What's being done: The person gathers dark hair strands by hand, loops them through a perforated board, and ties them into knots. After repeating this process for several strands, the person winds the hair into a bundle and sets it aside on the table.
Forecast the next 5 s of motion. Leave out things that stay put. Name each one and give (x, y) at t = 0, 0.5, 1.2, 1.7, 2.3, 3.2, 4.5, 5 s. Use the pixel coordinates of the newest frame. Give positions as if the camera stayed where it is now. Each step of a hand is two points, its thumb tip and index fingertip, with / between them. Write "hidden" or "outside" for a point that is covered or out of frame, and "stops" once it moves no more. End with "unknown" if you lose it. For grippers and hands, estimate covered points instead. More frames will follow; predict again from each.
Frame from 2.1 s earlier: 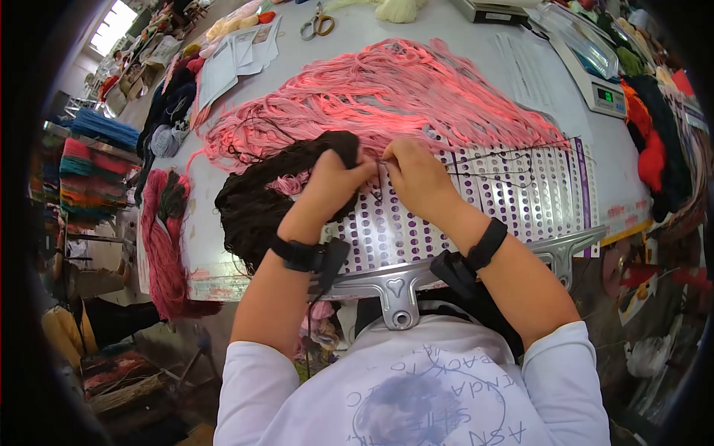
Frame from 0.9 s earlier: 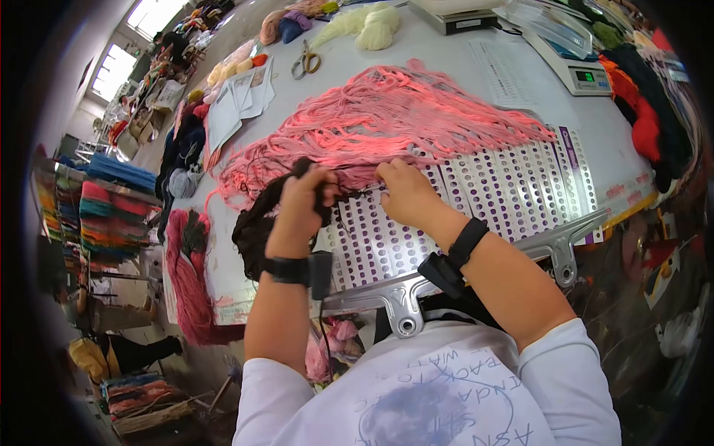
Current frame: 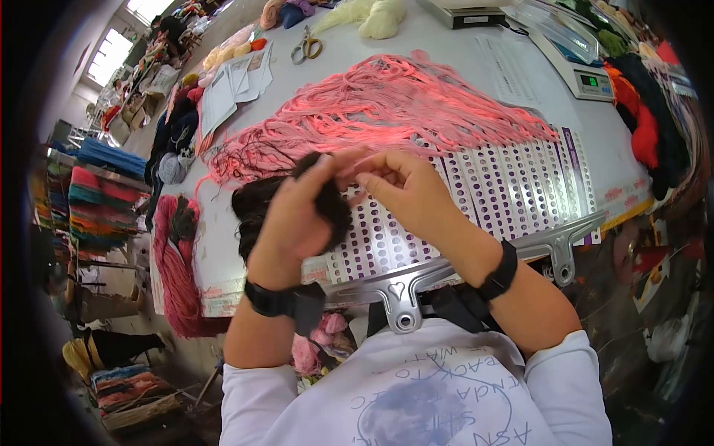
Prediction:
dark brown bundle of hair-like strands: (273, 203) (272, 222) (272, 218) (261, 233) (278, 205) (276, 198) (285, 195) (279, 196)
left hand: (322, 158)/(348, 149) (328, 197)/(371, 182) (320, 193)/(343, 190) (170, 212)/(173, 195) (371, 179)/(373, 189) (331, 155)/(338, 151) (334, 169)/(373, 160) (334, 175)/(365, 169)
right hand: (365, 184)/(364, 175) (360, 212)/(355, 212) (367, 207)/(363, 213) (670, 155)/(667, 149) (387, 174)/(392, 177) (398, 170)/(400, 167) (359, 188)/(354, 193) (367, 189)/(360, 191)

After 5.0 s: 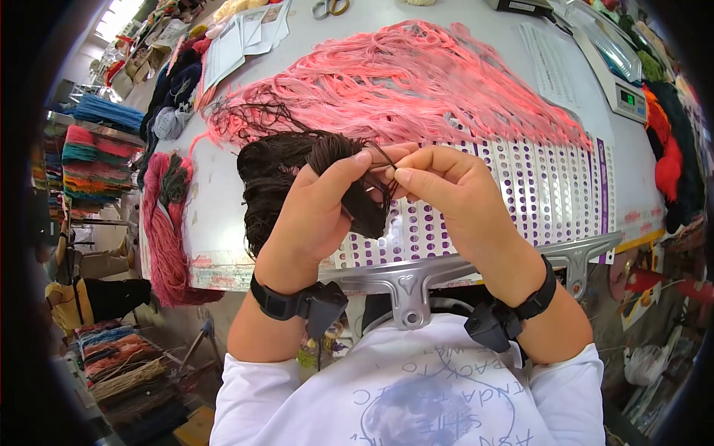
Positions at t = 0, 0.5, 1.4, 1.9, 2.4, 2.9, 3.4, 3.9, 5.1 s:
dark brown bundle of hair-like strands: (288, 171) (283, 163) (298, 166) (302, 158) (295, 155) (312, 150) (270, 178) (300, 161) (305, 161)
left hand: (364, 152)/(401, 149) (312, 148)/(338, 148) (406, 159)/(415, 164) (419, 156)/(411, 170) (354, 114)/(362, 115) (423, 145)/(418, 146) (224, 91)/(228, 83) (371, 143)/(419, 133) (419, 153)/(428, 158)
right hand: (404, 175)/(393, 176) (467, 153)/(461, 156) (439, 149)/(437, 148) (430, 169)/(428, 160) (445, 156)/(446, 152) (444, 146)/(446, 139) (446, 149)/(442, 142) (401, 176)/(395, 180) (451, 148)/(450, 152)

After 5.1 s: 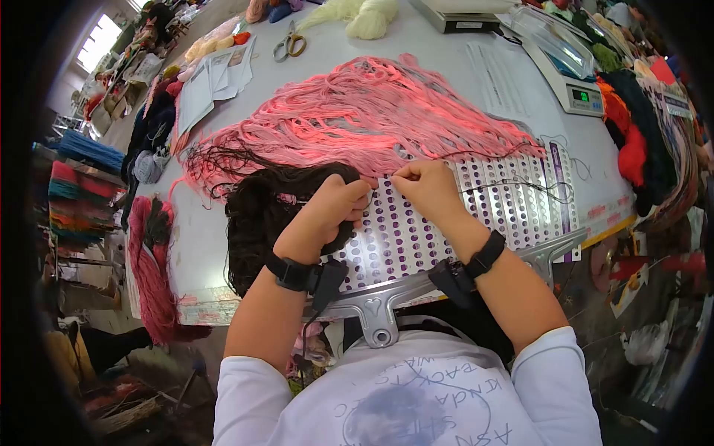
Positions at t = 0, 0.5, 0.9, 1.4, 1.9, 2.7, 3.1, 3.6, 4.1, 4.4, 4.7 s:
dark brown bundle of hair-like strands: (270, 204) (272, 197) (266, 203) (303, 196) (269, 180) (280, 207) (275, 216) (255, 214) (274, 227) (280, 200) (277, 197)
left hand: (368, 187)/(379, 190) (384, 187)/(373, 200) (308, 154)/(317, 150) (302, 147)/(295, 157) (304, 153)/(329, 147) (344, 202)/(380, 194) (343, 206)/(376, 202) (306, 197)/(327, 200) (240, 166)/(254, 158) (384, 186)/(391, 186) (396, 181)/(393, 193)
right hand: (399, 178)/(399, 182) (402, 190)/(399, 184) (409, 182)/(409, 177) (411, 182)/(405, 170) (381, 189)/(379, 182) (378, 227)/(372, 228) (378, 224)/(363, 215) (401, 215)/(391, 220) (640, 152)/(630, 140) (410, 173)/(410, 178) (409, 178)/(410, 179)

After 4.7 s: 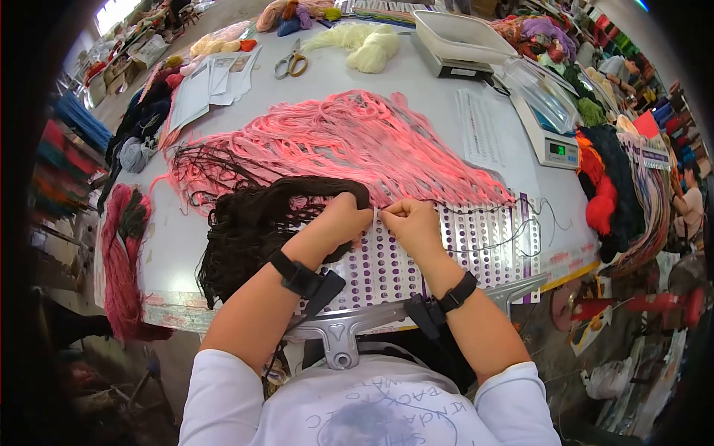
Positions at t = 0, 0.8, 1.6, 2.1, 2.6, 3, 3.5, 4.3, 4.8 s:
dark brown bundle of hair-like strands: (259, 215) (264, 212) (267, 218) (272, 215) (241, 220) (276, 211) (265, 219) (285, 211) (283, 210)
left hand: (372, 216)/(367, 227) (343, 179)/(349, 183) (338, 188)/(342, 190) (380, 222)/(377, 213) (205, 123)/(201, 128) (340, 192)/(368, 187) (329, 205)/(360, 203) (380, 220)/(383, 223) (390, 217)/(384, 223)
right hand: (384, 215)/(385, 215) (395, 216)/(398, 214) (395, 217)/(398, 214) (393, 213)/(395, 209) (396, 215)/(397, 210) (362, 225)/(360, 217) (368, 233)/(359, 234) (410, 209)/(409, 209) (401, 226)/(399, 222)

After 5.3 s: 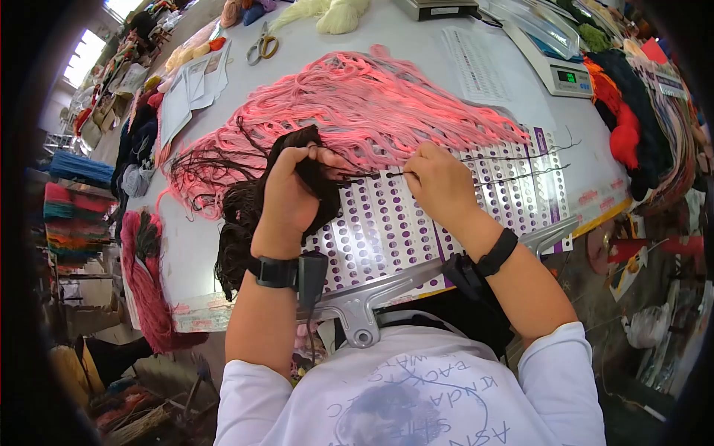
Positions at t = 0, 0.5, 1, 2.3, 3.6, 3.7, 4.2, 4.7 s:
dark brown bundle of hair-like strands: (262, 198) (280, 189) (265, 192) (240, 221) (274, 211) (262, 220) (281, 185) (283, 189)
left hand: (305, 147)/(314, 150) (354, 154)/(349, 162) (258, 134)/(261, 125) (310, 198)/(348, 185) (199, 194)/(213, 185) (165, 196)/(170, 183) (396, 167)/(405, 173) (406, 173)/(399, 188)
right hand: (411, 174)/(412, 170) (411, 171)/(408, 162) (397, 175)/(396, 164) (356, 228)/(356, 219) (595, 148)/(588, 151) (653, 172)/(651, 168) (425, 163)/(424, 160) (421, 181)/(420, 177)

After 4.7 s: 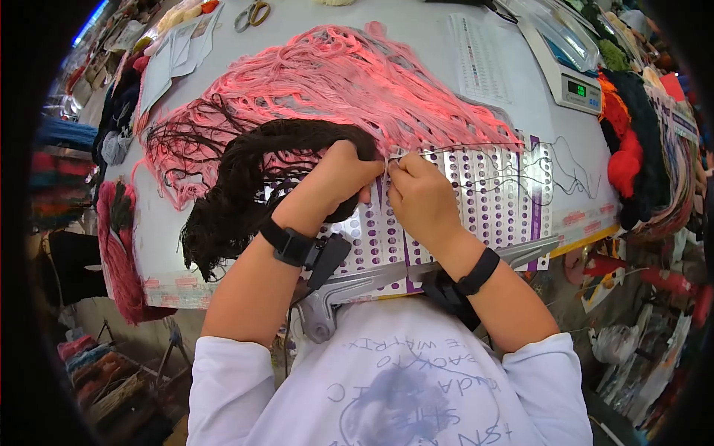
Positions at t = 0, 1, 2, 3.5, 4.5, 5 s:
dark brown bundle of hair-like strands: (248, 176) (249, 178) (253, 191) (234, 200) (254, 177) (261, 171)
left hand: (381, 169)/(372, 184) (370, 154)/(371, 148) (352, 161)/(389, 156) (376, 204)/(380, 143) (384, 165)/(393, 169) (402, 161)/(393, 175)
right hand: (396, 180)/(395, 175) (402, 163)/(405, 156) (372, 195)/(368, 190) (400, 215)/(394, 213) (419, 157)/(419, 158) (416, 172)/(414, 169)

